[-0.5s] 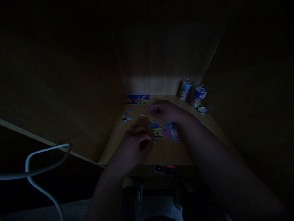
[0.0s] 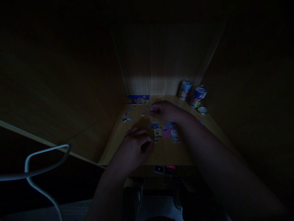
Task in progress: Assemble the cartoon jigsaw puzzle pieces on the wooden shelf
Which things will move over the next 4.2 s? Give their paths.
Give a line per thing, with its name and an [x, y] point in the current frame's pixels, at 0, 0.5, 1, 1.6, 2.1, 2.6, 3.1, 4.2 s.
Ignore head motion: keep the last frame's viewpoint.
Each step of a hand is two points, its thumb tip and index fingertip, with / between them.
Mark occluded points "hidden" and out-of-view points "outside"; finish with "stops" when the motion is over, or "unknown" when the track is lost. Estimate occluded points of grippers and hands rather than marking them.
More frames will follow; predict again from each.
small pale patterned jigsaw piece: [143, 115] [143, 115] [143, 115] [143, 115] [147, 116] [151, 116] [153, 117] [151, 120]
left hand: [152, 143]/[154, 146] [148, 142]/[154, 141] [147, 141]/[153, 142] [171, 166]/[172, 170] [156, 148]/[160, 149] [147, 140]/[153, 138] [152, 144]/[157, 144] [151, 142]/[154, 144]
right hand: [150, 113]/[150, 116] [157, 138]/[146, 122] [157, 139]/[145, 122] [155, 108]/[151, 110] [150, 116]/[149, 117] [155, 112]/[151, 114] [152, 117]/[153, 117] [153, 118]/[152, 117]

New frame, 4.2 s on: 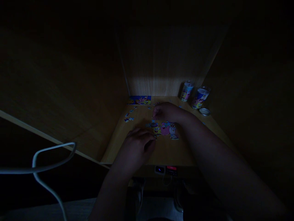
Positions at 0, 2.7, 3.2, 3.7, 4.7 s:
left hand: [153, 142]/[156, 144] [156, 143]/[161, 136] [154, 139]/[158, 135] [155, 140]/[157, 141] [150, 139]/[155, 139]
right hand: [155, 118]/[154, 118] [165, 107]/[162, 104] [165, 109]/[165, 108] unknown

